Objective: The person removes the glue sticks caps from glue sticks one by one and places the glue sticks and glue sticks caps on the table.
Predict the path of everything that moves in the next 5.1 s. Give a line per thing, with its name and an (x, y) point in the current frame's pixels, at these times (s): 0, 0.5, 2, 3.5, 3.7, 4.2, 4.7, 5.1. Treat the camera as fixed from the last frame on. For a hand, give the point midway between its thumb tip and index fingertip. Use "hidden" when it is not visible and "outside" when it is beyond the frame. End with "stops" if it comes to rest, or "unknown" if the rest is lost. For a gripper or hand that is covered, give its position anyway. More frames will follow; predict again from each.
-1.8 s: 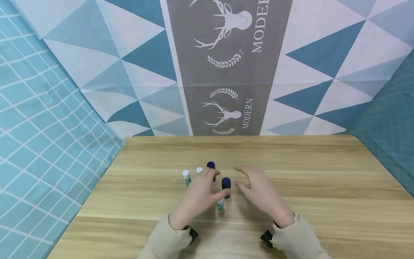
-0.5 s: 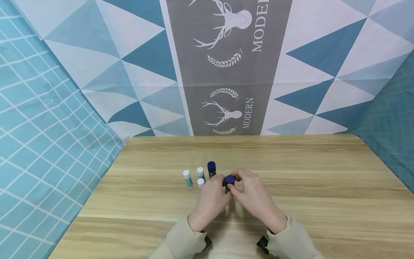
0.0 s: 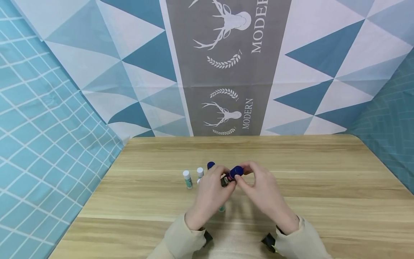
dark blue glue stick: (228, 179) (223, 168) (225, 167) (220, 161) (216, 160) (202, 154) (194, 151) (191, 151)
dark blue cap: (237, 171) (236, 166) (239, 166) (245, 161) (247, 160) stops
left hand: (229, 179) (225, 169) (227, 167) (220, 162) (217, 161) (204, 152) (194, 149) (190, 149)
right hand: (234, 174) (236, 168) (233, 164) (239, 159) (240, 159) (241, 160) (245, 159) (245, 162)

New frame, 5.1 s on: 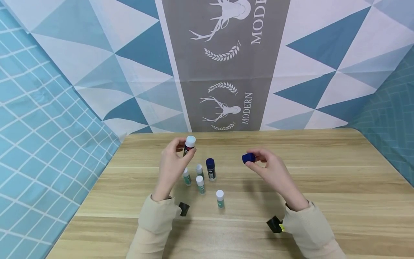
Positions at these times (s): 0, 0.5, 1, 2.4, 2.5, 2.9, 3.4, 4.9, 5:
dark blue glue stick: (189, 147) (187, 149) (189, 155) (192, 164) stops
dark blue cap: (248, 158) (249, 160) (250, 164) (253, 172) stops
white cap: (220, 194) (220, 194) (220, 194) (220, 194) (220, 194) (220, 194) (220, 194) (226, 201) (225, 200)
left hand: (188, 146) (185, 148) (186, 154) (189, 164) (189, 164) (189, 164) (189, 163) (219, 193) (220, 194)
right hand: (245, 158) (246, 158) (246, 163) (249, 173) (249, 173) (249, 176) (249, 176) (225, 189) (222, 193)

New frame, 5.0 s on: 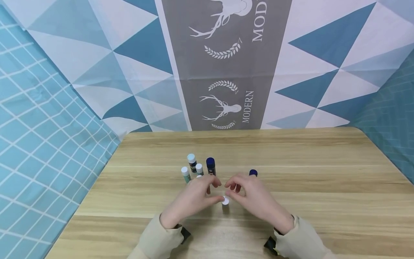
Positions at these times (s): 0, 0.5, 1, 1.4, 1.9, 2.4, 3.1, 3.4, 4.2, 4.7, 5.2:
green glue stick: (225, 205) (228, 191) (233, 190) (231, 186) (228, 187) (226, 191) (223, 196) (225, 193) (224, 180) stops
white cap: (225, 200) (225, 203) (228, 207) hidden hidden hidden (234, 196) (237, 188) (238, 179) stops
left hand: (220, 194) (218, 198) (213, 194) (215, 195) (219, 193) (217, 200) (218, 200) (219, 199) (226, 184) stops
right hand: (222, 193) (223, 203) (222, 209) (227, 212) (228, 214) (224, 219) (230, 199) (230, 191) (231, 183) stops

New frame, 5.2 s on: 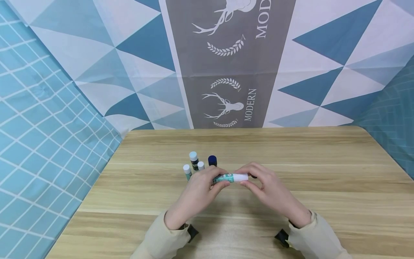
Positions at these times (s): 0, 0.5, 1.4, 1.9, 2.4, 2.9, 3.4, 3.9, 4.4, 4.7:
green glue stick: (224, 178) (222, 175) (192, 155) (181, 150) (178, 154) (179, 159) (181, 163) stops
white cap: (243, 178) (247, 174) (252, 172) (252, 176) (255, 183) (256, 185) stops
left hand: (226, 182) (222, 178) (192, 155) (178, 151) (174, 155) (175, 159) (177, 162) stops
right hand: (235, 181) (239, 177) (246, 175) (245, 180) (248, 187) (251, 188) stops

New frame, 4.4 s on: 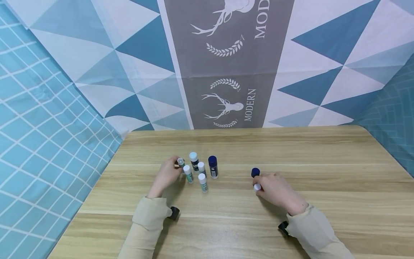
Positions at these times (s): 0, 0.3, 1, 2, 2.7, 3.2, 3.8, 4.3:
green glue stick: (204, 186) (204, 186) (204, 186) (210, 190) (215, 186) (223, 173) (226, 166) (226, 166)
white cap: (202, 178) (202, 178) (202, 178) (210, 183) (224, 180) (236, 171) (241, 165) (242, 165)
left hand: (178, 166) (176, 166) (192, 188) (209, 191) (214, 190) (221, 177) (227, 168) (226, 169)
right hand: (253, 190) (253, 189) (226, 181) (206, 185) (222, 182) (235, 174) (238, 164) (238, 165)

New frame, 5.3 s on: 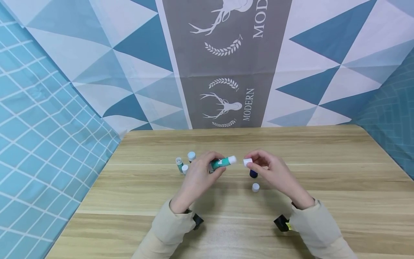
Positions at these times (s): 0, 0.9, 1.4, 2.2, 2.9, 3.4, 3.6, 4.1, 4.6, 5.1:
green glue stick: (223, 163) (223, 174) (224, 180) (224, 186) (224, 186) (223, 186) (223, 186) (223, 186) hidden hidden
white cap: (248, 163) (260, 171) (263, 176) (265, 182) stops
left hand: (221, 166) (223, 177) (222, 184) (220, 189) (219, 189) (211, 181) (205, 175) (180, 175) (186, 181) (187, 184)
right hand: (243, 162) (257, 172) (259, 178) (260, 185) (261, 188) (259, 186) (257, 180) (234, 165) (201, 171) (190, 174)

